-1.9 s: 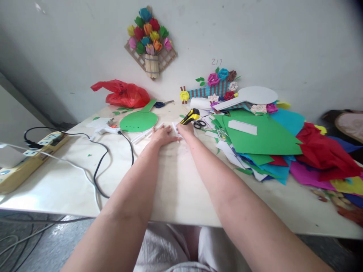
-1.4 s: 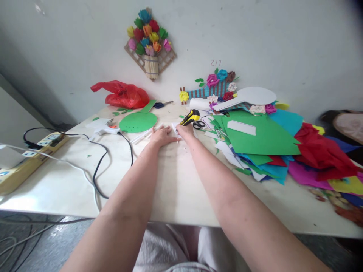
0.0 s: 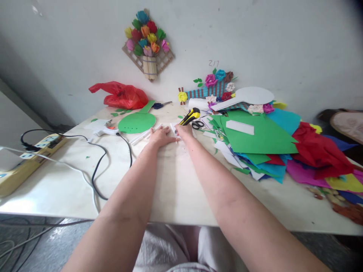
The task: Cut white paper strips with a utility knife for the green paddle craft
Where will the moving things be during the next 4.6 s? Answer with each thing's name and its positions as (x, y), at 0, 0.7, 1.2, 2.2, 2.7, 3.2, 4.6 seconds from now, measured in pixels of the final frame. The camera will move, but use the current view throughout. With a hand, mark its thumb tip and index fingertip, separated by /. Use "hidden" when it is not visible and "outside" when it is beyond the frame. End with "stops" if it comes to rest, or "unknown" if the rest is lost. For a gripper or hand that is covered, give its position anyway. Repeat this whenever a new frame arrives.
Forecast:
left hand: (179, 139)/(173, 131) (178, 138)/(172, 127) (179, 138)/(173, 126) (178, 139)/(175, 129) (170, 133)/(175, 130) stops

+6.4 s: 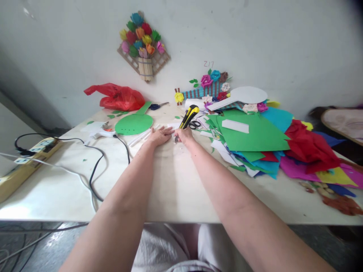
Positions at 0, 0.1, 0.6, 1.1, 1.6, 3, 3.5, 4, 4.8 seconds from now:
yellow and black utility knife: (188, 118) (189, 118) (196, 122) (196, 122) (196, 123) (199, 121) (199, 120) (197, 121) (190, 120)
small white paper sheet: (175, 132) (175, 132) (176, 131) (176, 131) (176, 131) (178, 132) (178, 134) (178, 135) (180, 139)
narrow white paper strip: hidden hidden (166, 127) (160, 127) (157, 127) (152, 128) stops
left hand: (170, 135)/(176, 132) (170, 135)/(176, 132) (170, 134)/(171, 132) (165, 135)/(163, 132) (160, 132)/(157, 125) (170, 132)/(170, 127) (178, 139)/(172, 127) (179, 141)/(171, 124) (178, 140)/(169, 128)
right hand: (175, 133)/(176, 134) (176, 133)/(177, 134) (179, 128)/(179, 128) (179, 128)/(179, 128) (179, 128)/(179, 128) (186, 126)/(185, 127) (186, 126)/(185, 125) (182, 124)/(181, 126) (177, 123)/(176, 125)

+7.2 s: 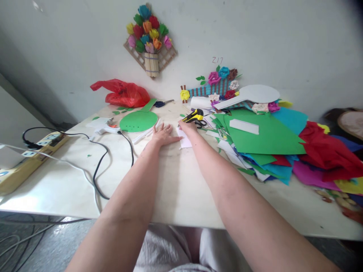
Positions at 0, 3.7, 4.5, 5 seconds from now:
left hand: (182, 137)/(173, 126) (181, 136)/(174, 126) (182, 137)/(174, 126) (184, 149)/(177, 128)

